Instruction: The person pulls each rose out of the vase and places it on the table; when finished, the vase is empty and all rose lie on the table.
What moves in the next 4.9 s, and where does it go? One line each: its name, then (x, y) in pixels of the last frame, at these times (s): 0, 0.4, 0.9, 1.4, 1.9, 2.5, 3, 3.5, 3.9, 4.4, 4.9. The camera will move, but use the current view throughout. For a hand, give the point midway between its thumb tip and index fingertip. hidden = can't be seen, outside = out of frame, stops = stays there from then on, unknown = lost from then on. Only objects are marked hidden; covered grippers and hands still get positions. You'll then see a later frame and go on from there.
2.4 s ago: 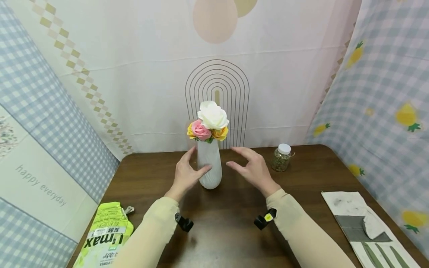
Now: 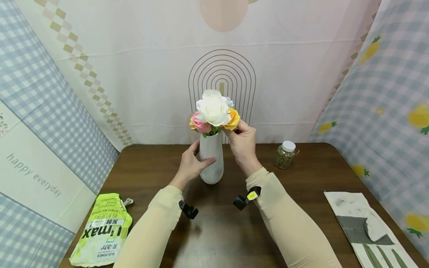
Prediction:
yellow rose: (233, 119) (237, 115) (239, 117) (247, 112) (274, 104) (310, 106) (309, 119) (293, 140) (279, 155) (283, 166) (282, 169)
left hand: (212, 148) (212, 148) (211, 148) (208, 149) (204, 150) stops
right hand: (225, 120) (230, 120) (231, 119) (237, 115) (260, 105) (294, 107) (296, 123) (287, 149) (282, 163) (285, 173) (284, 177)

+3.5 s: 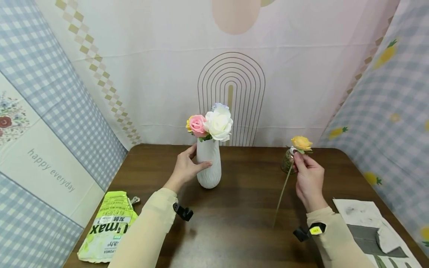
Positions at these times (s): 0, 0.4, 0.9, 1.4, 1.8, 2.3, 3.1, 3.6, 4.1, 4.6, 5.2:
yellow rose: (301, 144) (286, 158) (290, 170) (289, 173) (285, 177) (288, 179) stops
right hand: (295, 153) (289, 167) (292, 177) (291, 181) (289, 184) (293, 182) (259, 155) (230, 146) (218, 141) (216, 138) (215, 135)

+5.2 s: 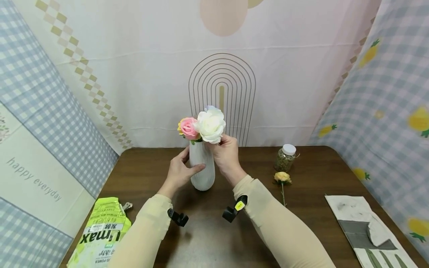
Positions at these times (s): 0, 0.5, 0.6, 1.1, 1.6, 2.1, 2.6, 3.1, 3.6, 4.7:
white rose: (211, 125) (220, 120) (224, 120) (235, 110) (240, 102) (252, 91) (279, 89) (318, 97) (304, 112) (273, 158)
right hand: (207, 137) (211, 128) (213, 127) (221, 122) (225, 118) (237, 106) (264, 102) (299, 107) (292, 124) (273, 172)

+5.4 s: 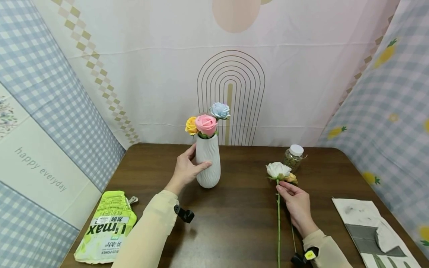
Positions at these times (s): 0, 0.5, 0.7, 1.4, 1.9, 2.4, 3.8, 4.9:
pink rose: (206, 125) (206, 125) (206, 125) (206, 125) (206, 125) (206, 125) (206, 125) (212, 112)
right hand: (279, 184) (278, 186) (276, 189) (273, 175) (238, 153) (218, 143) (209, 137) (211, 126)

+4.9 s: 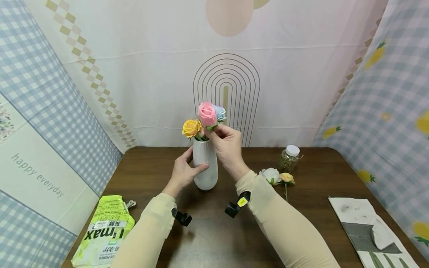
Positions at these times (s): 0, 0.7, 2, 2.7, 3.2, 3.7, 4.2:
pink rose: (208, 115) (222, 101) (266, 97) (308, 109) (326, 106) (342, 99) (294, 119)
right hand: (208, 128) (216, 114) (248, 107) (282, 114) (300, 110) (320, 116) (288, 136)

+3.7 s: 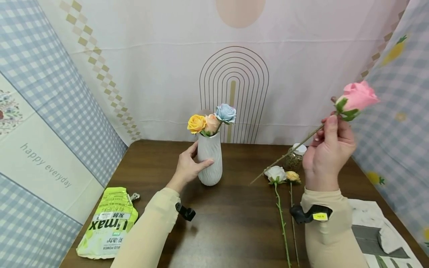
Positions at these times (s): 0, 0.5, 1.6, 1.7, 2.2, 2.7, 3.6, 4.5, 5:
pink rose: (357, 98) (304, 117) (260, 163) (260, 165) (257, 171) (257, 173) (262, 173) stops
right hand: (332, 114) (297, 135) (264, 175) (263, 176) (261, 182) (261, 185) (251, 160) (225, 134) (220, 133)

